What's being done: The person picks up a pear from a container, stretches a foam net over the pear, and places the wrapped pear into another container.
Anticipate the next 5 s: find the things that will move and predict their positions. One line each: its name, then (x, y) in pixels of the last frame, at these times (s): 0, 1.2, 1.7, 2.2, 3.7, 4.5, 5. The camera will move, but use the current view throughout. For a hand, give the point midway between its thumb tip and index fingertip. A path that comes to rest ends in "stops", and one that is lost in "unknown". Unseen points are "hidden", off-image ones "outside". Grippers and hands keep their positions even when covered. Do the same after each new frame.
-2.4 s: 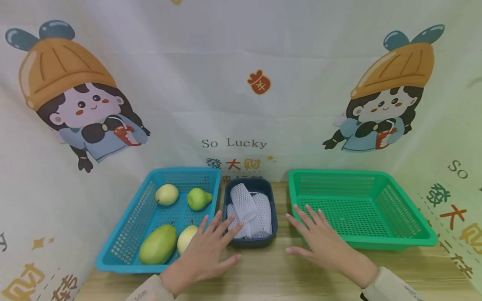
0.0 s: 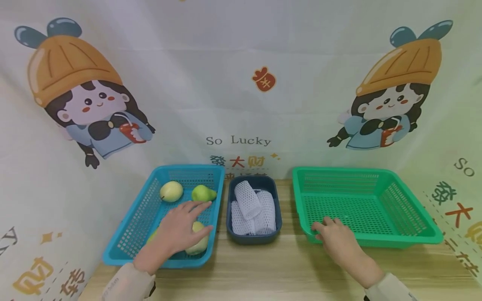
large green pear: (154, 237) (154, 237) (163, 242) (165, 241) (167, 227) (188, 207) (219, 215)
left hand: (208, 210) (178, 215) (170, 223) (171, 224) (171, 208) (189, 196) (216, 204)

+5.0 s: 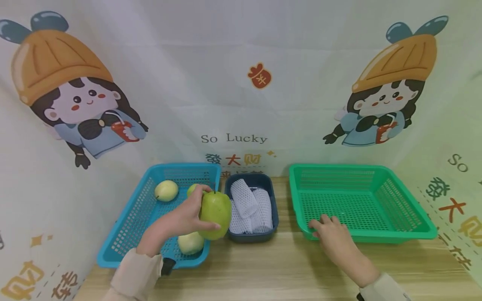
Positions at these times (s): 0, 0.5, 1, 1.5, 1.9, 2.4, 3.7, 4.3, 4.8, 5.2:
large green pear: (215, 215) (246, 235) (265, 260) (267, 269) stops
left hand: (212, 203) (240, 224) (258, 248) (260, 257) (258, 256) (258, 256) (240, 231) stops
right hand: (301, 226) (301, 226) (301, 226) (301, 226) (301, 226) (301, 227) (297, 222) (274, 205) (252, 198) (242, 191)

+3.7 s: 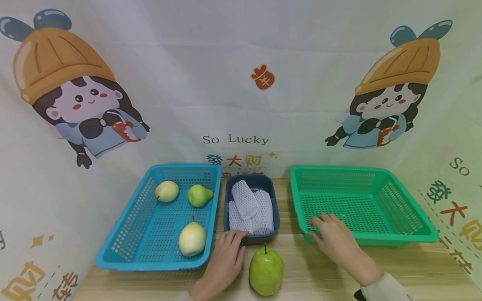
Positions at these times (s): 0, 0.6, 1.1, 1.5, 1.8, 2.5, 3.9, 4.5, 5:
white foam net sleeve: (245, 199) (245, 199) (245, 199) (245, 199) (243, 199) (243, 197) (253, 202) (276, 210) (288, 213)
right hand: (298, 224) (275, 207) (253, 199) (243, 192) (239, 191) (246, 194) (259, 204) (280, 216) (287, 220)

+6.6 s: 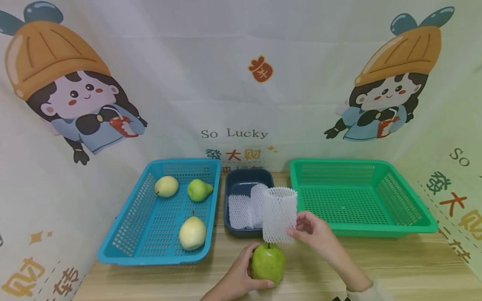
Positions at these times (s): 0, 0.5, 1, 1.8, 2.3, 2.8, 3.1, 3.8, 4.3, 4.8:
white foam net sleeve: (279, 216) (278, 220) (279, 225) (277, 230) (282, 229) (291, 234) (286, 234) (277, 229) (277, 233) (272, 239)
right hand: (280, 220) (279, 225) (275, 236) (266, 237) (273, 238) (272, 229) (267, 223) (265, 220) (260, 237) (256, 247)

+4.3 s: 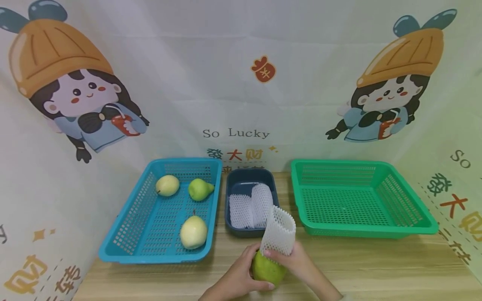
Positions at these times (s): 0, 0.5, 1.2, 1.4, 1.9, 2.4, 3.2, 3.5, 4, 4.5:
white foam net sleeve: (278, 232) (273, 239) (271, 242) (272, 242) (270, 242) (270, 245) (273, 253) (269, 252) stops
left hand: (263, 253) (263, 252) (252, 243) (253, 241) (250, 245) (250, 240) (251, 248) (249, 249) (250, 252) (248, 256)
right hand: (261, 237) (257, 247) (257, 247) (258, 249) (256, 246) (257, 246) (268, 253) (274, 250) stops

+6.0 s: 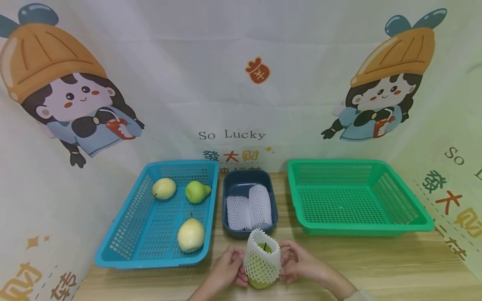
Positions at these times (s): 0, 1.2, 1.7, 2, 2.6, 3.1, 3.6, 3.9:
white foam net sleeve: (262, 258) (261, 257) (266, 260) (261, 259) (253, 254) (261, 256) (264, 263) (265, 263)
left hand: (239, 249) (241, 257) (242, 258) (237, 255) (241, 259) (250, 258) (253, 260) (253, 261)

